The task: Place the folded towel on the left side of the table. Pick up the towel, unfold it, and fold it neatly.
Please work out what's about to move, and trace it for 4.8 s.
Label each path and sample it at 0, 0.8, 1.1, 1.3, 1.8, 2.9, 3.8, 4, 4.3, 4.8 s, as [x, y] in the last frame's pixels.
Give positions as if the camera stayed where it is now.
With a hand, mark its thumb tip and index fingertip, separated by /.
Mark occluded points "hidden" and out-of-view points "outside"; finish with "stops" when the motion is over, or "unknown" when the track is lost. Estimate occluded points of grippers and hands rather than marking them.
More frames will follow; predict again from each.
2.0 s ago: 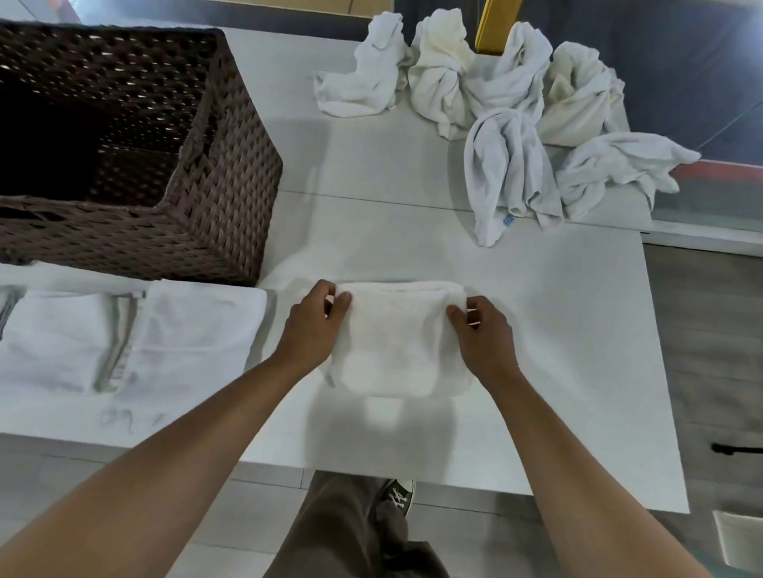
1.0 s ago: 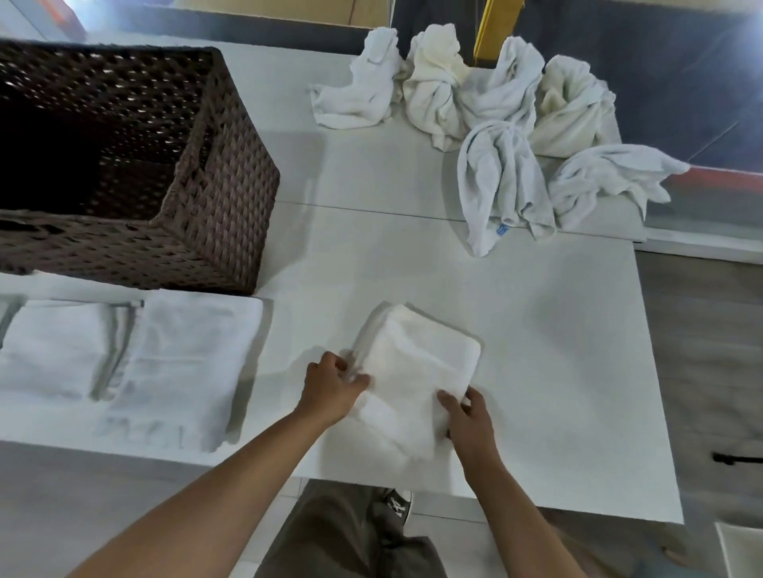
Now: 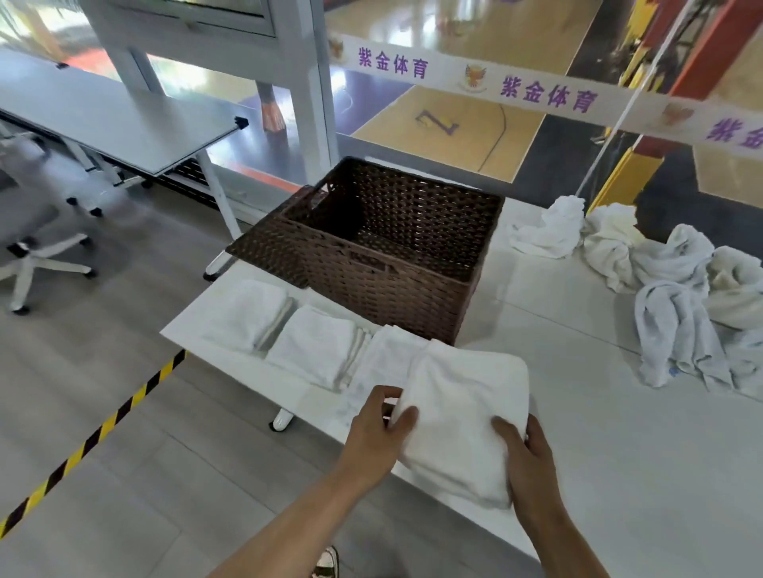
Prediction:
folded cream towel: [463, 420] [373, 387] [396, 382] [401, 385] [387, 370] stops
white towel with blue tag: [677, 334] [677, 334] [677, 334] [677, 334] [677, 334] [677, 334] [677, 334] [677, 334] [673, 329] [637, 362]
left hand: [415, 409]/[408, 397] [322, 372]/[318, 358] [351, 365]/[348, 350] [361, 376]/[363, 353] [363, 378]/[380, 361] [590, 409]/[605, 382] [651, 365]/[659, 349] [658, 363]/[673, 344] [663, 371]/[669, 355] [564, 368]/[579, 364]
right hand: [498, 420]/[503, 412] [386, 380]/[399, 368] [414, 372]/[434, 363] [419, 376]/[451, 361] [415, 389]/[432, 371] [669, 437]/[696, 406] [696, 384]/[701, 368] [689, 376]/[689, 358] [684, 360]/[679, 344] [732, 424]/[721, 412]

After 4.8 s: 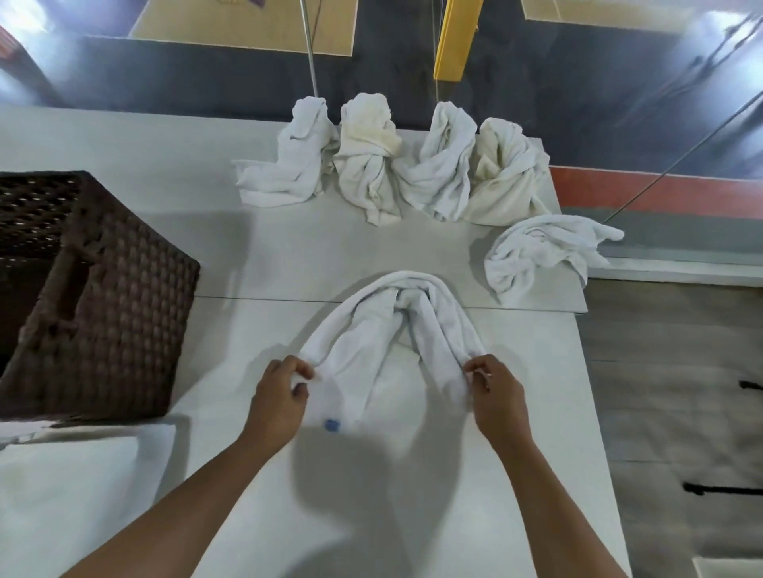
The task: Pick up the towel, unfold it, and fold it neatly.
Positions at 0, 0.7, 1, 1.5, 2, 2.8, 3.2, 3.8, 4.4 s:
white towel with blue tag: [393, 328] [377, 374] [383, 376] [368, 392] [336, 511] outside outside outside [391, 428]
left hand: [298, 388]/[310, 380] [315, 445]/[316, 398] [295, 439]/[304, 392] [285, 399]/[308, 382] [276, 513]/[284, 543] outside unknown
right hand: [480, 380]/[467, 372] [491, 438]/[498, 408] [430, 445]/[428, 417] [371, 428]/[390, 379] [370, 485]/[373, 456] outside outside [709, 554]/[682, 543] [587, 345]/[583, 343]

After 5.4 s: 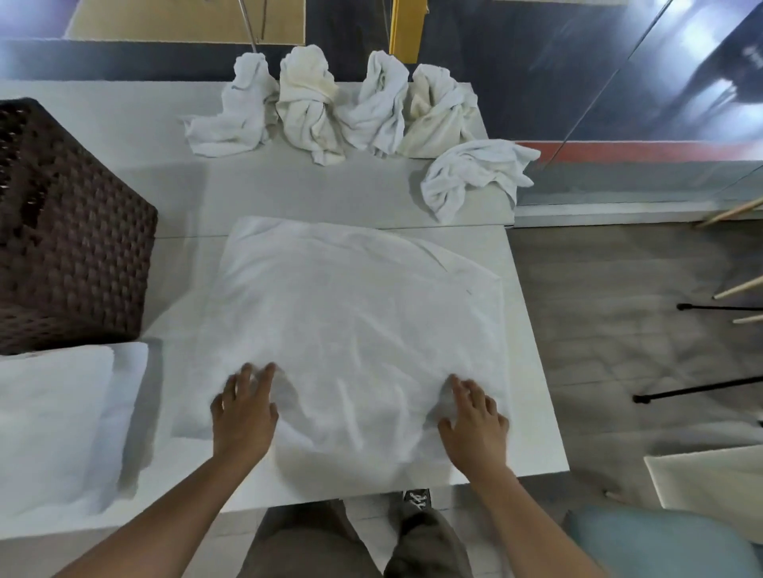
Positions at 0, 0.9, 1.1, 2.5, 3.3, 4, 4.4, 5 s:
white towel with blue tag: [355, 340] [355, 340] [358, 356] [296, 325] [293, 315] [297, 336] [302, 340] [309, 348]
left hand: [271, 409]/[269, 369] [462, 515]/[484, 460] [483, 493]/[485, 465] [173, 407]/[192, 417] [186, 399]/[198, 425] [218, 444]/[205, 448] [233, 471]/[224, 453] [229, 510]/[218, 463]
right hand: [445, 421]/[456, 377] [484, 309]/[480, 290] [492, 300]/[493, 296] [294, 170]/[288, 171] [287, 458]/[291, 423] [355, 462]/[349, 449] [369, 468]/[364, 454] [387, 473]/[369, 462]

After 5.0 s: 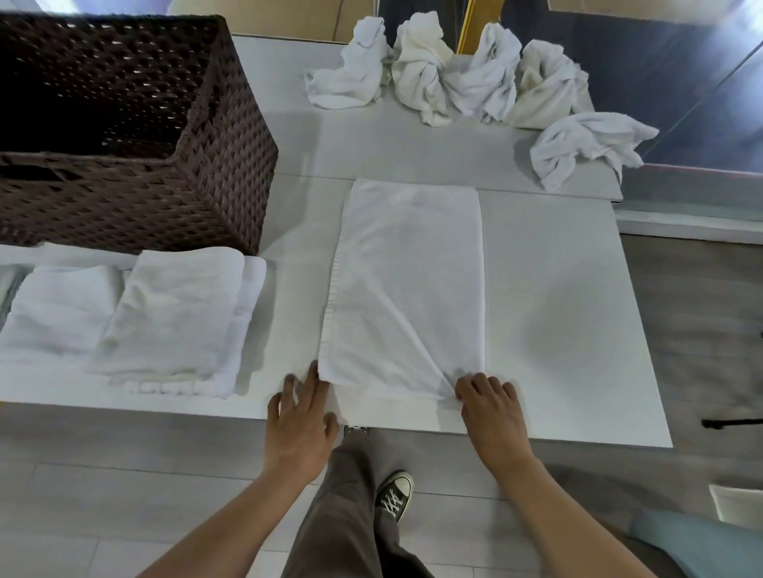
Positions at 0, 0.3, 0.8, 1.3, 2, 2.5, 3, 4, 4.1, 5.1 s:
white towel with blue tag: [408, 290] [408, 292] [403, 312] [406, 297] [411, 262] [408, 265] [406, 266] [420, 339] [419, 345] [419, 347]
left hand: [328, 421]/[321, 377] [320, 365]/[312, 369] [325, 388]/[313, 374] [317, 360]/[325, 342] [349, 219]/[346, 214] [351, 214]/[347, 217] [348, 269]/[363, 237] [363, 435]/[377, 376] [349, 449]/[374, 387] [375, 383]/[371, 381]
right hand: [481, 414]/[466, 399] [475, 392]/[482, 394] [480, 412]/[480, 385] [499, 344]/[494, 336] [489, 220]/[485, 228] [478, 222]/[481, 233] [422, 289]/[425, 275] [456, 395]/[469, 353] [461, 402]/[465, 371] [477, 394]/[482, 384]

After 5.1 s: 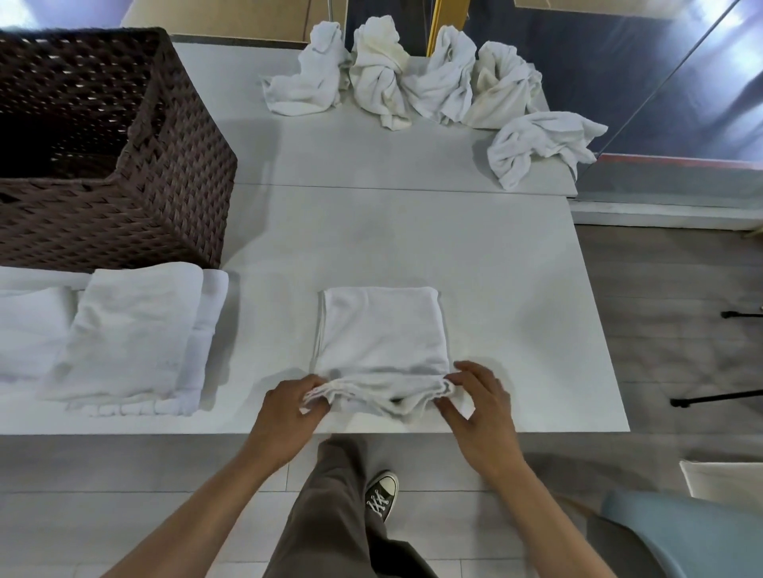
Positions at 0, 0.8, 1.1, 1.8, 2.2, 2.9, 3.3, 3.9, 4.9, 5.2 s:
white towel with blue tag: [380, 352] [377, 318] [379, 315] [372, 360] [330, 384] outside outside outside outside outside
left hand: [337, 391]/[334, 389] [343, 314]/[324, 317] [340, 311]/[318, 279] [339, 350]/[327, 343] [290, 373]/[276, 367] [12, 406]/outside outside outside outside outside
right hand: [438, 395]/[442, 384] [433, 309]/[437, 316] [431, 310]/[442, 314] [418, 356]/[428, 359] [385, 348]/[394, 337] [132, 319]/[165, 299] [19, 343]/[50, 325] outside/[22, 275] outside outside

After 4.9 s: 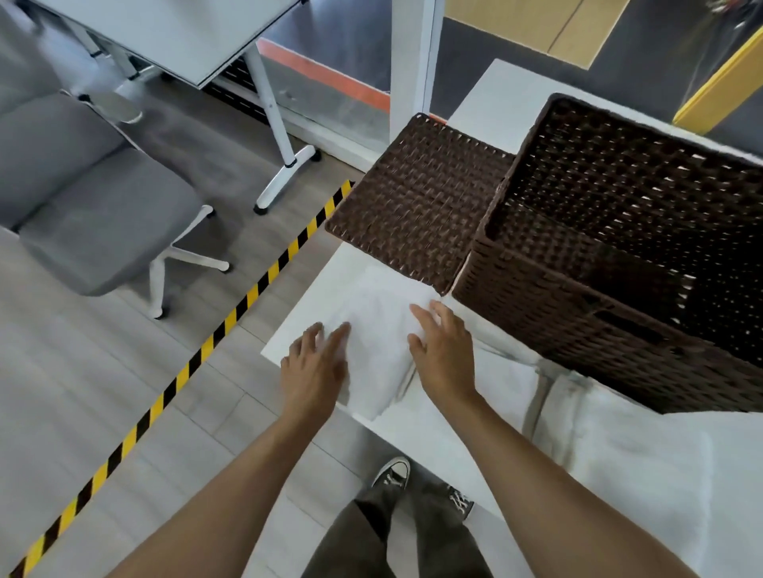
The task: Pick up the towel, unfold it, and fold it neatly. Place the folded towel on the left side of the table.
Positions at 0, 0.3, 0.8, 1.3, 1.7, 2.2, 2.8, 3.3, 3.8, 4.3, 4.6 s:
left hand: [339, 362]/[341, 323] [345, 356]/[340, 320] [425, 321]/[432, 294] [698, 396]/[719, 370] outside outside outside outside outside outside outside
right hand: [416, 340]/[416, 308] [415, 339]/[417, 309] [490, 306]/[502, 259] outside outside outside outside outside outside outside outside

